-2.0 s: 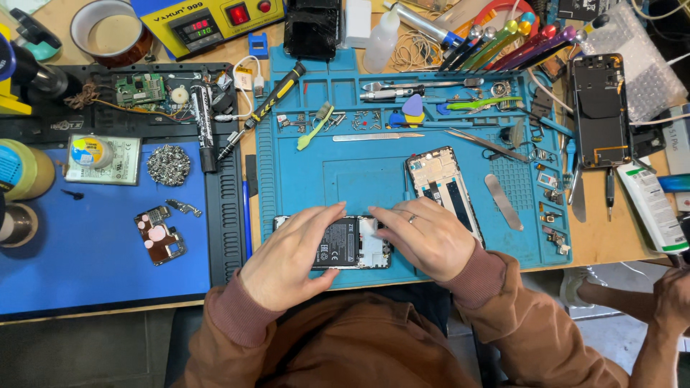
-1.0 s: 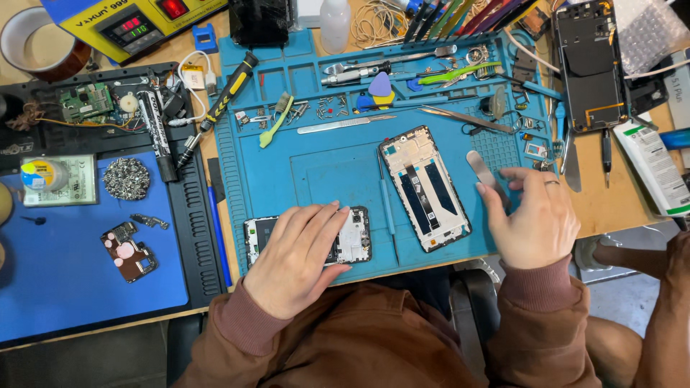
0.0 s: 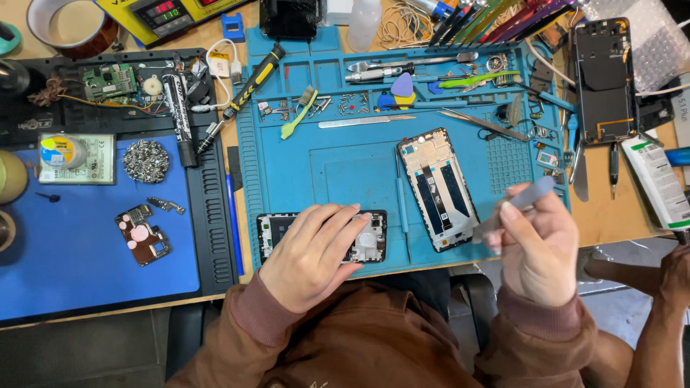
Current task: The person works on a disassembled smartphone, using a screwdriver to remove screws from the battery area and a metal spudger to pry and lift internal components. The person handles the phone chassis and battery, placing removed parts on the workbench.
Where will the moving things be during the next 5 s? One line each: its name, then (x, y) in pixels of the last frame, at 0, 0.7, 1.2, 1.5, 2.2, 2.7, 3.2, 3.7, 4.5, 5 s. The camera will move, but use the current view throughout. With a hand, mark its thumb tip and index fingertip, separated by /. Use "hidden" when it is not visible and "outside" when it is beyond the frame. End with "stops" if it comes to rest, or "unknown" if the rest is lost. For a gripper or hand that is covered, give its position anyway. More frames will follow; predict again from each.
short flat metal spudger with rounded ends: (514, 208) (400, 262) (394, 259) (393, 259) (386, 234) (384, 242) (383, 243) (387, 242) (397, 245) (447, 253)
left hand: (362, 259)/(365, 218) (366, 259)/(365, 212) (366, 257)/(367, 214) (363, 259)/(367, 215) (363, 264)/(367, 209) (361, 266)/(363, 208) (363, 265)/(362, 207) (361, 241)/(360, 204) (369, 215)/(369, 206) (382, 203)/(370, 186)
right hand: (508, 209)/(511, 195) (396, 264)/(401, 267) (392, 257)/(388, 257) (395, 259)/(390, 256) (389, 222)/(389, 236) (386, 232)/(386, 245) (383, 241)/(387, 252) (385, 242)/(389, 251) (391, 241)/(393, 252) (426, 243)/(433, 252)

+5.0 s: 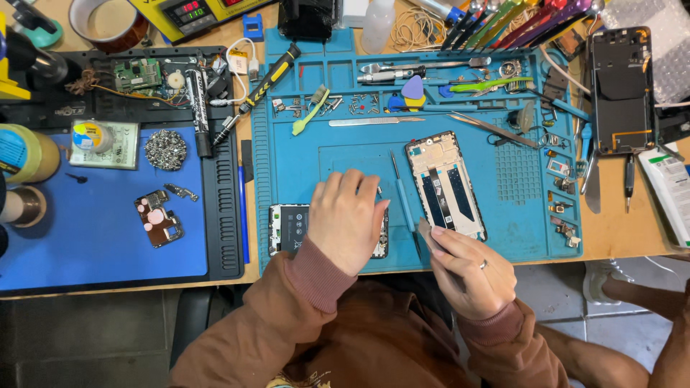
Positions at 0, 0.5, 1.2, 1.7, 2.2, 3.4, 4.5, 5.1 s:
short flat metal spudger with rounded ends: (442, 252) (454, 260) (468, 233) (469, 248) (492, 257) (512, 200) (524, 204) (451, 236)
small black camera module: hidden hidden (155, 201) (125, 207) (121, 220) (123, 214) stops
left hand: (387, 203)/(376, 186) (383, 193)/(369, 191) (158, 206)/(151, 205) (121, 210)/(115, 207) (132, 226)/(129, 232) (335, 256)/(317, 217) (333, 256)/(318, 238) (333, 248)/(325, 203)
right hand: (427, 244)/(433, 254) (437, 245)/(447, 256) (468, 260)/(453, 223) (453, 259)/(451, 228) (474, 239)/(483, 248) (510, 200)/(514, 199) (523, 204)/(528, 200) (466, 237)/(464, 229)

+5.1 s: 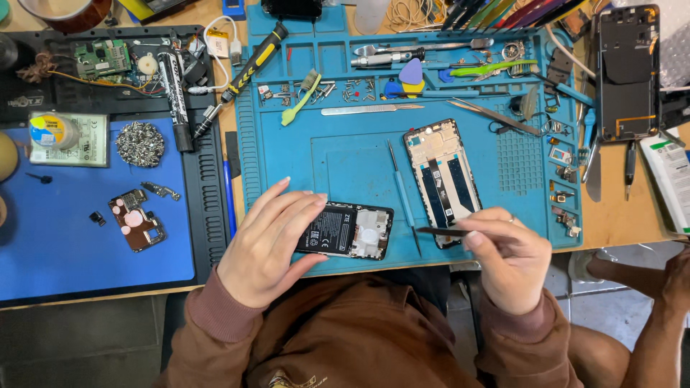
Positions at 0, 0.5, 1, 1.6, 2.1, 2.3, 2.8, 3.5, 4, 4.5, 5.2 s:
short flat metal spudger with rounded ends: (453, 232) (428, 222) (409, 223) (410, 224) (404, 238) (402, 234) (405, 243) (404, 224) (403, 216) stops
left hand: (330, 248)/(321, 203) (342, 263)/(326, 188) (360, 260)/(341, 191) (359, 258)/(346, 200) (358, 257)/(347, 204) (358, 260)/(344, 194) (359, 259)/(342, 192) (360, 261)/(344, 193) (360, 261)/(344, 194) (360, 257)/(348, 199) (357, 253)/(347, 213)
right hand: (469, 232)/(466, 224) (403, 232)/(424, 212) (393, 231)/(409, 208) (395, 234)/(411, 211) (392, 241)/(403, 231) (387, 239)/(398, 229) (387, 244)/(397, 241) (388, 234)/(399, 218) (387, 228)/(398, 209) (386, 232)/(395, 212) (388, 236)/(397, 215)

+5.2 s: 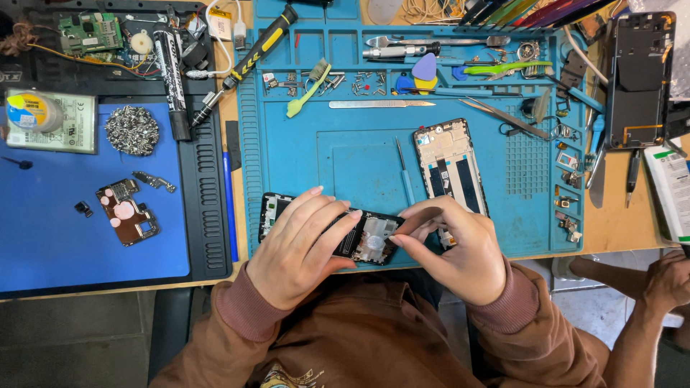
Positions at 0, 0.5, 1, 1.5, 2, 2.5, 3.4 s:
phone chassis with black battery: (330, 228) (329, 226) (331, 226) (318, 234) (325, 205) (353, 192) (355, 201)
short flat metal spudger with rounded ends: (418, 224) (453, 232) (516, 215) (509, 209) (536, 231) stops
left hand: (363, 255)/(355, 213) (367, 261)/(354, 201) (351, 262)/(348, 196) (350, 264)/(325, 197) (325, 209)/(313, 160) (339, 192)/(320, 161) (329, 202)/(316, 168)
right hand: (395, 238)/(405, 217) (430, 234)/(435, 226) (510, 219)/(524, 197) (506, 207)/(521, 187) (460, 236)/(457, 219) (377, 229)/(371, 190) (392, 241)/(375, 201)

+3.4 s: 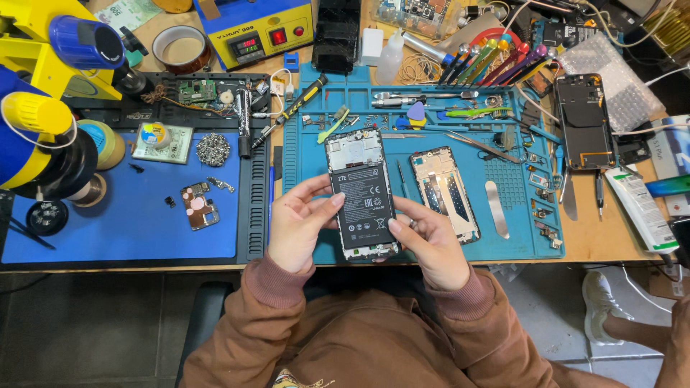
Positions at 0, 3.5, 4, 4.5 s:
phone chassis with black battery: (362, 196) outside outside (261, 13)
right hand: (389, 221)/(377, 195) outside outside (292, 49)/(296, 16)

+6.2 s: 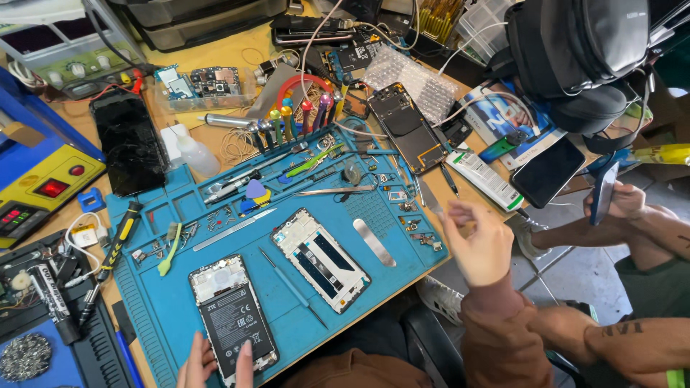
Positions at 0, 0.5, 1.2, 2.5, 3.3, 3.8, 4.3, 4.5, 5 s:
phone chassis with black battery: (233, 320) (235, 309) (226, 324) (242, 337) (236, 335) stops
long flat metal pry blade: (430, 197) (427, 198) (460, 212) (388, 343) (370, 371) (363, 365) (365, 362) (348, 322) (309, 294)
left hand: (250, 344)/(191, 332) (280, 310)/(191, 318) (251, 341)/(172, 327) (240, 370)/(216, 319) (278, 348)/(271, 314) (273, 346)/(261, 322) (274, 348)/(264, 315) (273, 345)/(261, 317) (272, 349)/(258, 316)
right hand: (438, 218)/(447, 208) (431, 211)/(441, 212) (474, 238)/(485, 244) (368, 297)/(363, 296) (353, 332)/(334, 324) (356, 327)/(335, 315) (350, 337)/(338, 319) (344, 329)/(330, 308) (322, 291)/(295, 288)

